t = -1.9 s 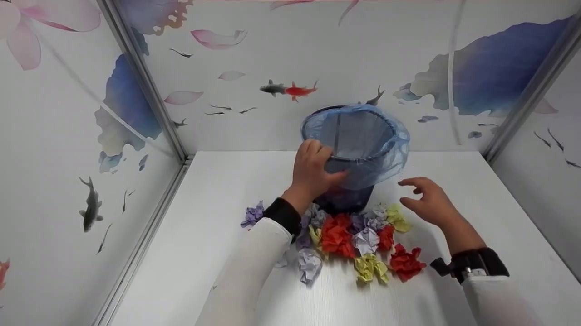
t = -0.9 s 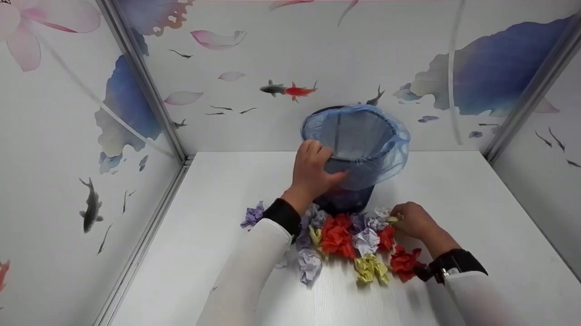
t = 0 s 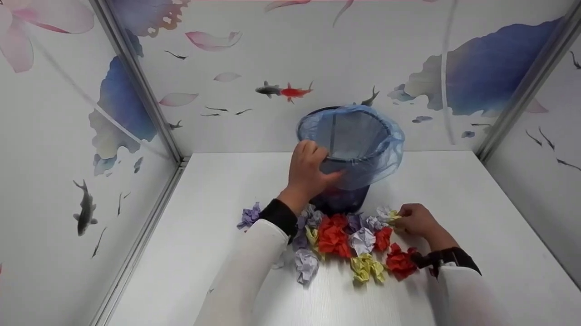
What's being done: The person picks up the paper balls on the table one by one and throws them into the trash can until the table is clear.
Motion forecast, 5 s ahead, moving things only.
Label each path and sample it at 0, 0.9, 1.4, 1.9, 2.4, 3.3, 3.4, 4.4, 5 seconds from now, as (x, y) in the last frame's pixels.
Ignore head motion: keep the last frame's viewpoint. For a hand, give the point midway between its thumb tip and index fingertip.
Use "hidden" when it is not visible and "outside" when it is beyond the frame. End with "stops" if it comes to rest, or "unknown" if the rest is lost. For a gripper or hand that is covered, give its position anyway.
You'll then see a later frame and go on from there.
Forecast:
yellow paper ball: (394, 216) (398, 217) (402, 213) (415, 171) (395, 119) (365, 125) (357, 143) hidden hidden
right hand: (398, 223) (403, 220) (407, 214) (420, 173) (403, 125) (372, 131) (371, 132) (406, 218) (399, 264)

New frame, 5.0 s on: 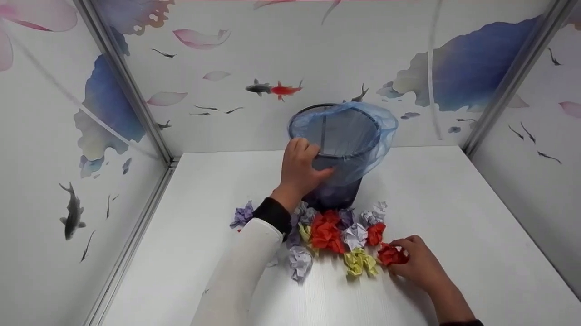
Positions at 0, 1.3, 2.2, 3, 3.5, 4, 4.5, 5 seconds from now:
red paper ball: (391, 255) (395, 252) (399, 242) (407, 154) (372, 118) (350, 118) (342, 127) (339, 154)
right hand: (391, 257) (399, 256) (401, 246) (410, 163) (375, 127) (356, 126) (348, 129) (368, 135)

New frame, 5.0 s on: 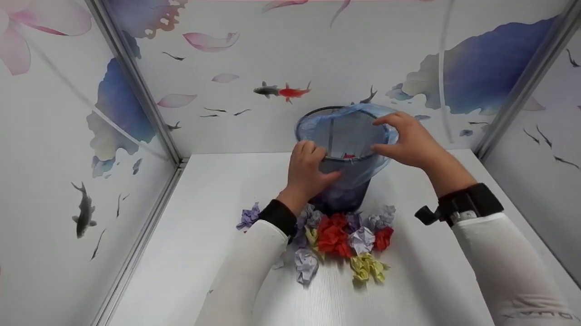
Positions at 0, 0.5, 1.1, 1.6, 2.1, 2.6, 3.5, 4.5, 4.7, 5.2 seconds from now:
white paper ball: (381, 217) (381, 217) (381, 217) (379, 222) (377, 222) (377, 222) (380, 222) (389, 212) (395, 204) (410, 164)
right hand: (377, 138) (401, 168) (380, 212) (381, 218) (383, 221) (384, 221) (386, 220) (395, 207) (400, 198) (415, 161)

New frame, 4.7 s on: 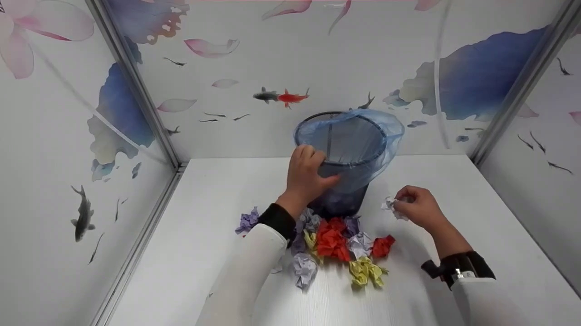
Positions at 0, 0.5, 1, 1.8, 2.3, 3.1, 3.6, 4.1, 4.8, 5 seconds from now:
white paper ball: (393, 207) (407, 168) (391, 125) (358, 122) (354, 134) hidden hidden hidden hidden hidden
right hand: (398, 202) (412, 166) (400, 126) (366, 124) (363, 126) (389, 193) (383, 246) (390, 247) stops

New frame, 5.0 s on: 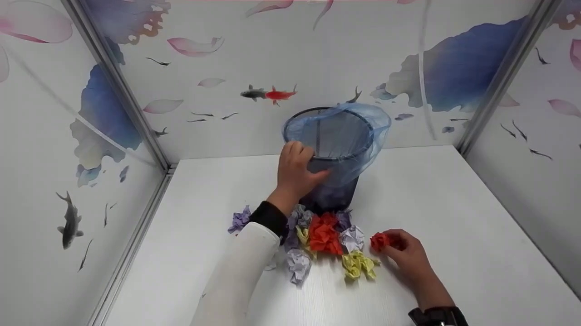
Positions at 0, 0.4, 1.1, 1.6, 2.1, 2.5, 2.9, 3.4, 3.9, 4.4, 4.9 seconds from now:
small red paper ball: (381, 242) (380, 242) (382, 242) (387, 238) (394, 227) (405, 192) (405, 145) (376, 115) (352, 119) (348, 125) (346, 131)
right hand: (384, 241) (384, 241) (384, 240) (391, 237) (399, 225) (410, 192) (412, 147) (380, 118) (357, 121) (352, 126) (352, 132)

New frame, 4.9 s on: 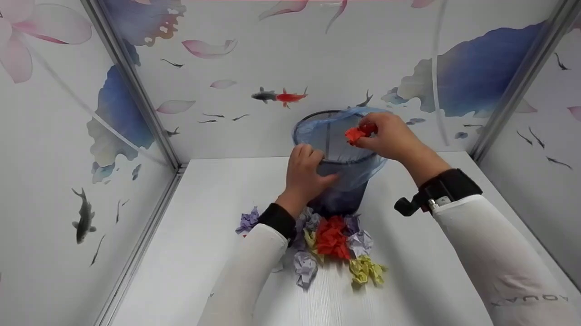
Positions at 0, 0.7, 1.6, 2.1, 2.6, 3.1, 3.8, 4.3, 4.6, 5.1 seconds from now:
yellow paper ball: (366, 271) (366, 271) (363, 270) (364, 275) (368, 275) (375, 273) (377, 272) stops
right hand: (362, 136) (376, 172) (362, 267) (365, 273) (370, 270) (379, 269) (381, 269) stops

